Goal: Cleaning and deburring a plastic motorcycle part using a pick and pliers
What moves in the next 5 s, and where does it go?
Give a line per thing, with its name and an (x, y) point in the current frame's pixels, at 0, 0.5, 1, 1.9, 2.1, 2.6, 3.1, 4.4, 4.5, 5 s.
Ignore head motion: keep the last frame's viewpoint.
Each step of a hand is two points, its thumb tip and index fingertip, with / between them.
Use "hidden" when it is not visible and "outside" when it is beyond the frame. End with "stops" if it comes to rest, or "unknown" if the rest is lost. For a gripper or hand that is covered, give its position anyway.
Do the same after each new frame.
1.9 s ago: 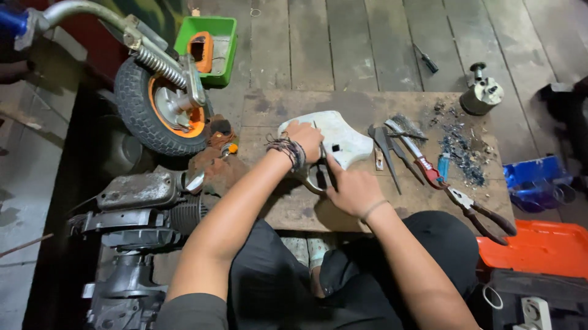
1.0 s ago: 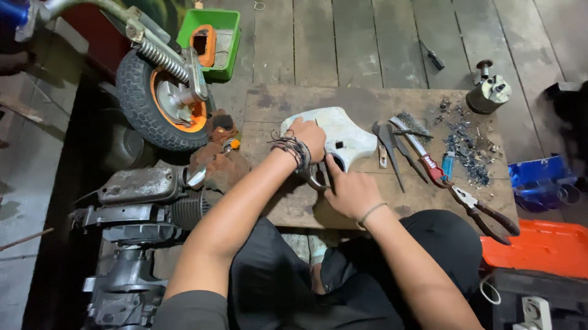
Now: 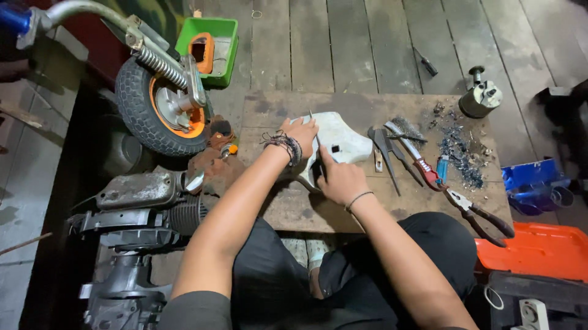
metal file with dark handle: (318, 145) (316, 153) (315, 156) (316, 154) (314, 147) (322, 154) (330, 158) (310, 153) (306, 146) (307, 153)
left hand: (307, 144)/(317, 128) (309, 150)/(316, 136) (309, 155)/(315, 142) (308, 151)/(315, 136) (305, 147)/(313, 130) (313, 152)/(323, 137) (322, 155)/(328, 143) (303, 143)/(302, 133) (295, 144)/(306, 130) (300, 149)/(304, 140)
right hand: (321, 179)/(323, 149) (321, 190)/(322, 158) (320, 195)/(321, 162) (320, 190)/(321, 156) (321, 182)/(321, 151) (325, 191)/(330, 157) (335, 195)/(337, 162) (319, 188)/(315, 156) (316, 182)/(313, 150) (317, 191)/(314, 158)

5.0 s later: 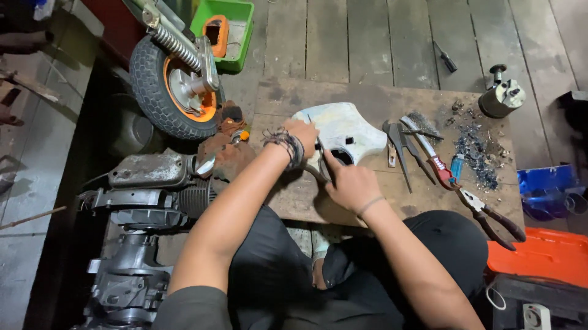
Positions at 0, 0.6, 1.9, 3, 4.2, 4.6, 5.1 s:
metal file with dark handle: (321, 147) (330, 153) (351, 139) (358, 145) (354, 144) (354, 139) (354, 139)
left hand: (312, 143)/(316, 133) (324, 147)/(331, 134) (338, 139)/(349, 124) (346, 143)/(357, 132) (348, 136)/(351, 131) (347, 132)/(352, 125) (348, 123)/(353, 115)
right hand: (328, 185)/(327, 152) (338, 183)/(339, 153) (350, 173)/(357, 145) (353, 181)/(362, 153) (349, 175)/(359, 145) (351, 169)/(359, 141) (350, 166)/(359, 141)

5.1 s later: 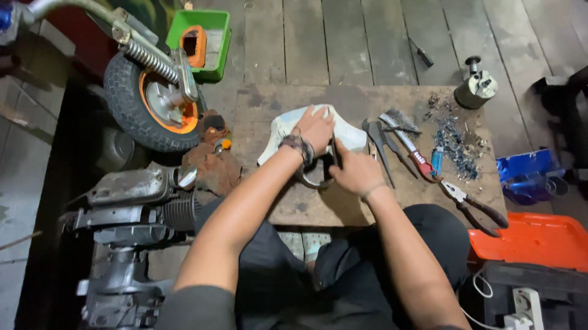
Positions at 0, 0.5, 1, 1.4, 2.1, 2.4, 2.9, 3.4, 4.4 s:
metal file with dark handle: (333, 140) (333, 136) (333, 136) (332, 131) (323, 141) (314, 144) (309, 152) (304, 147) (304, 146)
left hand: (328, 123)/(333, 115) (324, 123)/(331, 114) (332, 125)/(338, 116) (330, 129)/(333, 123) (320, 139)/(324, 128) (311, 135)/(317, 123) (299, 148)/(311, 134) (301, 145)/(303, 126) (299, 141)/(302, 125)
right hand: (330, 167)/(338, 141) (329, 163)/(338, 137) (329, 161)/(337, 136) (328, 166)/(337, 139) (325, 173)/(329, 142) (318, 178)/(320, 146) (316, 189)/(316, 156) (310, 184)/(308, 151) (310, 179)/(310, 148)

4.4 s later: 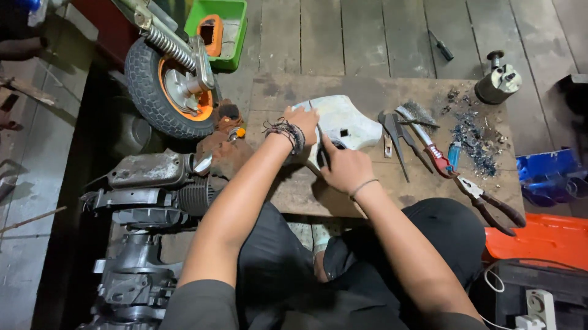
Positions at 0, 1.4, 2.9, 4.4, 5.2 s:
metal file with dark handle: (320, 135) (336, 145) (319, 132) (302, 131) (305, 141)
left hand: (313, 132)/(317, 116) (328, 140)/(334, 129) (314, 132)/(318, 118) (296, 139)/(303, 116) (299, 147)/(306, 123)
right hand: (324, 168)/(325, 138) (340, 178)/(342, 145) (325, 168)/(325, 137) (307, 168)/(307, 136) (310, 178)/(310, 145)

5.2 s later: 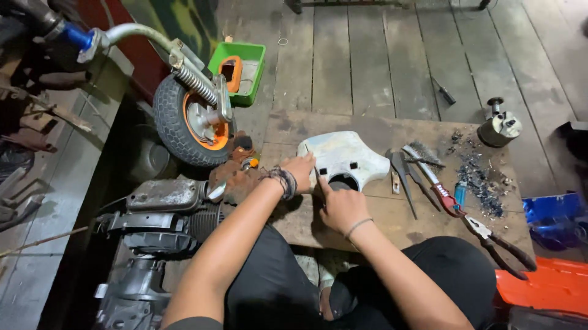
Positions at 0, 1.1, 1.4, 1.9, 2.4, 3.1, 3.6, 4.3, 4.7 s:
metal file with dark handle: (317, 175) (349, 158) (345, 165) (350, 167) (347, 176) (344, 184) (337, 180) (332, 159) (357, 157)
left hand: (310, 180)/(317, 158) (323, 174)/(326, 154) (323, 171)/(327, 146) (326, 172)/(331, 139) (322, 173)/(322, 154) (318, 168)/(325, 142) (326, 170)/(340, 156) (317, 165)/(332, 147) (327, 167)/(338, 150)
right hand: (320, 211)/(322, 179) (350, 189)/(353, 160) (347, 193)/(349, 165) (356, 197)/(358, 171) (350, 206)/(351, 180) (348, 213)/(349, 185) (339, 210)/(342, 182) (337, 197)/(337, 165) (381, 173)/(392, 165)

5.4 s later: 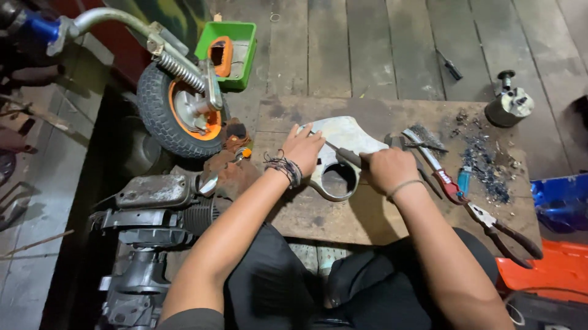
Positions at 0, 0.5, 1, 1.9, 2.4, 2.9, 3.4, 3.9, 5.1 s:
metal file with dark handle: (337, 150) (323, 154) (322, 155) (330, 152) (330, 152) (329, 153) (331, 152) (336, 153) (400, 85)
left hand: (316, 152)/(324, 139) (308, 151)/(317, 141) (310, 153)/(318, 141) (318, 154)/(326, 136) (316, 157)/(325, 138) (320, 157)/(324, 140) (320, 156)/(327, 139) (325, 158)/(333, 140) (326, 166)/(305, 118)
right hand: (364, 163)/(370, 163) (340, 184)/(335, 159) (340, 186)/(335, 162) (345, 178)/(342, 157) (349, 180)/(341, 159) (341, 184)/(336, 162) (341, 183)/(335, 162) (353, 186)/(344, 162) (405, 119)/(410, 117)

